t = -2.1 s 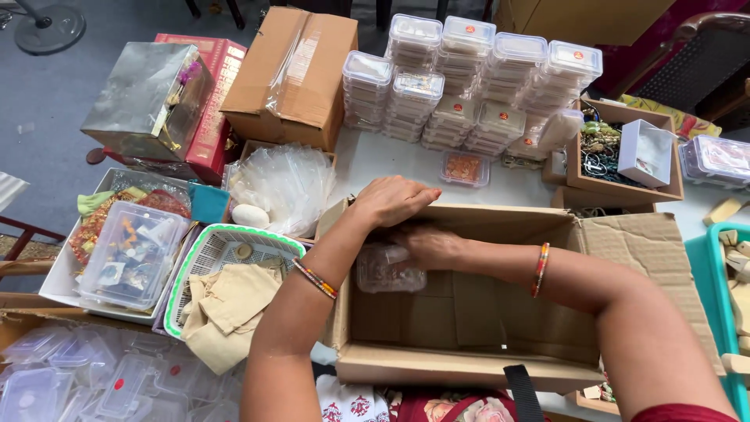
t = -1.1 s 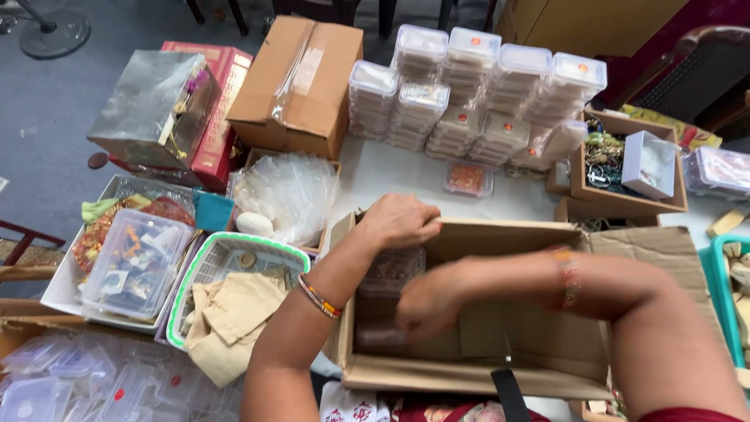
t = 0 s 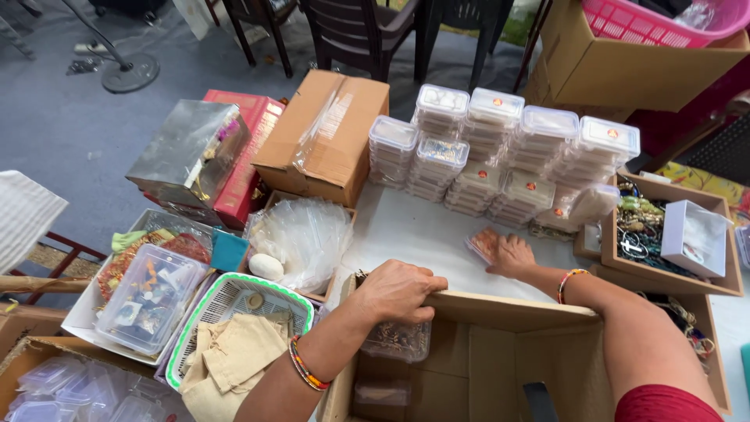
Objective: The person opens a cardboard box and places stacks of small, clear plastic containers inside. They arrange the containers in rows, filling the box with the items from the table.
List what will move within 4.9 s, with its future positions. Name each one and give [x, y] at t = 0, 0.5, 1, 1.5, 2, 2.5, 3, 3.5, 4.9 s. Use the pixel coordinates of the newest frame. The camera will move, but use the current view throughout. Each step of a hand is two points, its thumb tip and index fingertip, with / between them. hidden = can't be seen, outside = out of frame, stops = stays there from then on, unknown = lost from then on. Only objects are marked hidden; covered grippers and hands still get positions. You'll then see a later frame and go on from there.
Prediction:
open cardboard box: [475, 369] [473, 394] [477, 406] [465, 402] [492, 360] [495, 358] [492, 360] [489, 364] [491, 342]
clear container with orange contents: [489, 245] [549, 336] [388, 345] [397, 337] stops
clear container with pale contents: [593, 204] [593, 204] [593, 204] [593, 204] [586, 199] [572, 203] [527, 195] [444, 151] [440, 143]
left hand: [428, 308]/[431, 292] [430, 287]/[427, 283] [439, 291]/[437, 290] [436, 304]/[426, 291] [429, 305]/[419, 282] [422, 304]/[422, 282] [425, 306]/[426, 285] [428, 306]/[429, 287] [428, 300]/[436, 278]
right hand: [486, 274]/[501, 237] [619, 344]/[531, 285] [416, 371]/[419, 349] [485, 361]/[470, 338] [585, 222]/[615, 178] [570, 211]/[580, 190] [527, 199]/[527, 193] [440, 155]/[435, 149] [459, 134]/[450, 146]

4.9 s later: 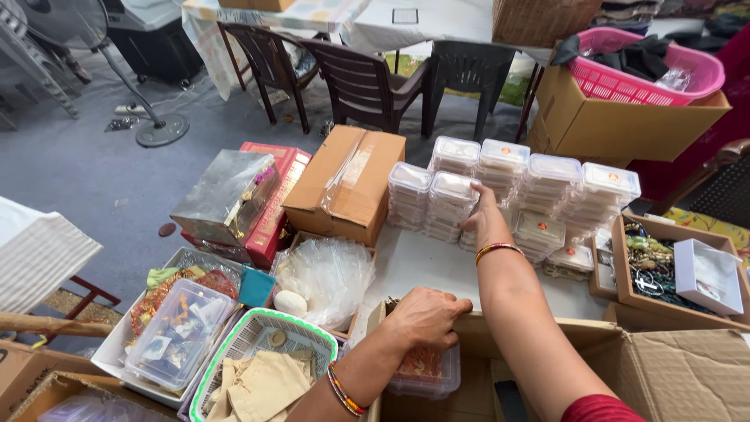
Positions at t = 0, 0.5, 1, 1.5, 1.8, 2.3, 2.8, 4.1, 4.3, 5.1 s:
open cardboard box: [516, 377] [518, 381] outside outside outside outside outside outside [518, 410] [524, 390]
clear container with pale contents: [454, 189] [467, 196] [529, 371] outside [493, 397] [490, 376] [482, 374] stops
stack of clear containers: [450, 205] [462, 211] [524, 385] outside [494, 409] [491, 386] [482, 390] stops
right hand: [472, 180]/[463, 192] [478, 192]/[471, 198] [563, 381]/[536, 308] outside [489, 387]/[492, 385] [500, 377]/[506, 371] [481, 414]/[484, 404] [494, 239]/[492, 224] [555, 188]/[566, 185] [549, 224]/[551, 243]

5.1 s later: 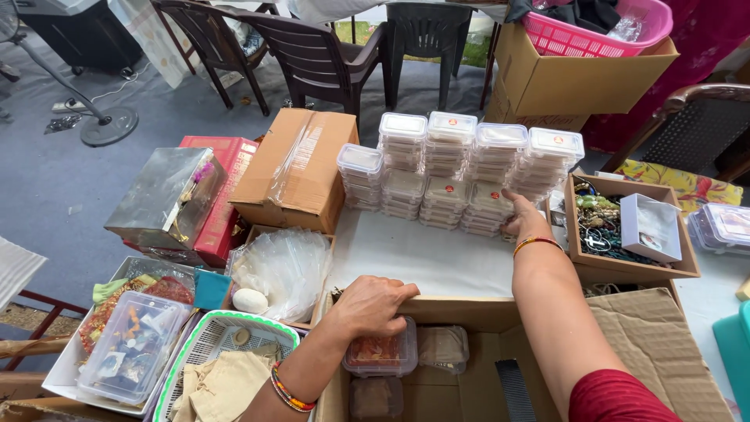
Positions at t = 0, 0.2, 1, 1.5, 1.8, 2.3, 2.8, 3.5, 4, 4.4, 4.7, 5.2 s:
open cardboard box: [475, 366] [470, 367] [469, 392] outside outside outside outside [485, 373] [484, 364] [485, 365] [486, 370] [471, 415]
stack of clear containers with red sticker: [491, 202] [490, 203] [516, 184] [487, 386] [476, 354] [455, 352] stops
stack of clear containers with red sticker: [553, 152] [553, 152] [553, 152] [553, 152] [553, 152] [553, 152] [553, 152] [553, 152] [560, 166] [559, 166] [567, 173] [574, 294]
left hand: [399, 320]/[406, 295] [398, 319]/[405, 296] [407, 317]/[414, 295] [405, 316]/[415, 300] [405, 317]/[411, 305] [404, 326]/[407, 304] [405, 336]/[412, 312] [413, 333]/[410, 310] [413, 334]/[408, 309] [412, 334]/[407, 310] [410, 333]/[406, 310] [408, 319]/[404, 306]
right hand: [502, 189]/[508, 208] [500, 194]/[503, 213] [533, 169]/[528, 170] [511, 369]/[512, 342] [493, 348]/[489, 346] [474, 355]/[496, 347] [598, 346]/[579, 330] [559, 189]/[601, 132] [556, 197]/[598, 146] [551, 199]/[595, 147] [564, 201]/[611, 158] [594, 350]/[582, 254]

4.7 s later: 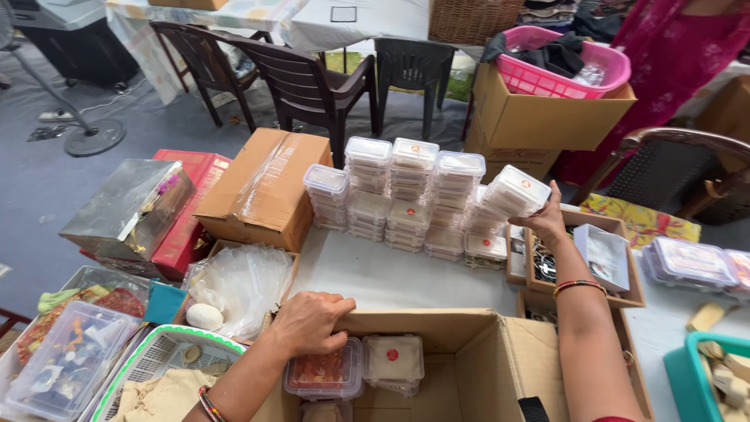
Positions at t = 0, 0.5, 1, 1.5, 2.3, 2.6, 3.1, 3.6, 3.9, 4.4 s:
open cardboard box: [410, 373] [393, 416] outside outside outside [390, 417] [406, 362] [400, 362] [402, 379] [391, 410]
stack of clear containers with red sticker: [516, 193] [485, 304] outside outside outside stops
short stack of clear containers: [489, 206] [489, 206] [489, 206] [489, 206] [489, 206] [489, 206] [489, 206] [492, 203] [516, 205] [377, 397]
left hand: [342, 334]/[340, 311] [342, 320]/[340, 308] [353, 319]/[356, 313] [357, 321]/[357, 321] [345, 321]/[346, 317] [342, 316]/[337, 313] [344, 313]/[332, 312] [342, 328]/[331, 315] [339, 328]/[330, 314] [352, 315]/[343, 303]
right hand: [512, 219]/[557, 182] [502, 353]/[500, 263] outside/[352, 388] outside/[365, 397] outside/[374, 412] [486, 222]/[485, 190] [501, 230]/[522, 182] [492, 227]/[506, 188] [521, 231]/[530, 190] outside/[387, 340]

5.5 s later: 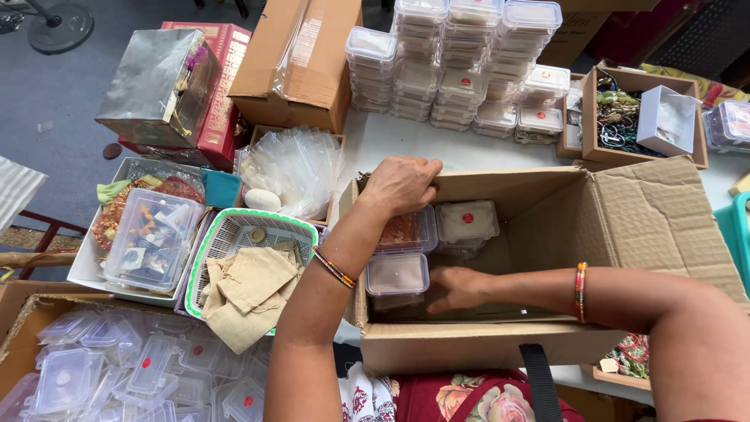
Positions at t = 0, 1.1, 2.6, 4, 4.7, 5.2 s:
open cardboard box: [486, 270] [474, 240] [480, 223] [485, 284] [494, 281] [501, 216]
clear container with red sticker: [539, 117] [539, 117] [517, 171] [391, 245] [405, 229] [405, 229]
clear container of beads with red sticker: [536, 136] [536, 136] [511, 185] [397, 274] stops
left hand: [434, 187]/[427, 173] [478, 181]/[459, 165] [485, 176]/[471, 168] [429, 181]/[420, 173] [426, 198]/[420, 174] [427, 203]/[422, 168]
right hand: [433, 314]/[429, 293] [568, 240]/[579, 192] [526, 178]/[523, 156] [402, 291]/[392, 222] [435, 191]/[450, 176] [527, 57]/outside

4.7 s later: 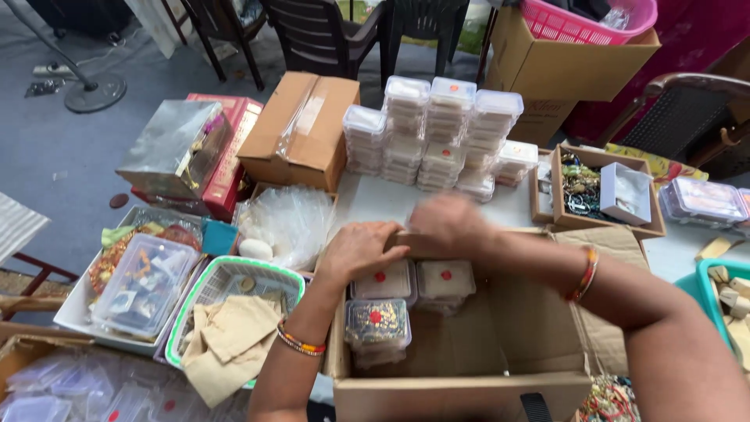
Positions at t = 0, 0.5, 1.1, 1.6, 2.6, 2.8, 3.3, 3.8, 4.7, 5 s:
open cardboard box: [463, 328] [469, 267] [464, 263] [462, 312] [474, 297] [466, 282] [463, 263] [465, 281] [470, 292] [465, 262]
pair of clear containers with white contents: [497, 108] [494, 102] [492, 115] [434, 262] [384, 309] stops
clear container with red sticker: [443, 156] [443, 156] [443, 156] [443, 156] [443, 156] [445, 154] [448, 149] [450, 152] [452, 263] [452, 263]
left hand: [402, 247]/[399, 226] [404, 252]/[400, 221] [396, 253]/[397, 221] [397, 225]/[405, 219] [407, 241]/[407, 220] [405, 245]/[408, 220] [402, 242]/[410, 217] [407, 239]/[409, 216] [413, 256]/[409, 217] [416, 254]/[410, 214]
right hand: [409, 241]/[422, 229] [499, 131]/[501, 71] [498, 133]/[497, 97] [463, 283]/[420, 227] [406, 331]/[392, 305] [423, 168]/[427, 162] [443, 170]/[450, 137] [450, 167]/[455, 141] [457, 148]/[466, 136] [451, 176]/[461, 158]

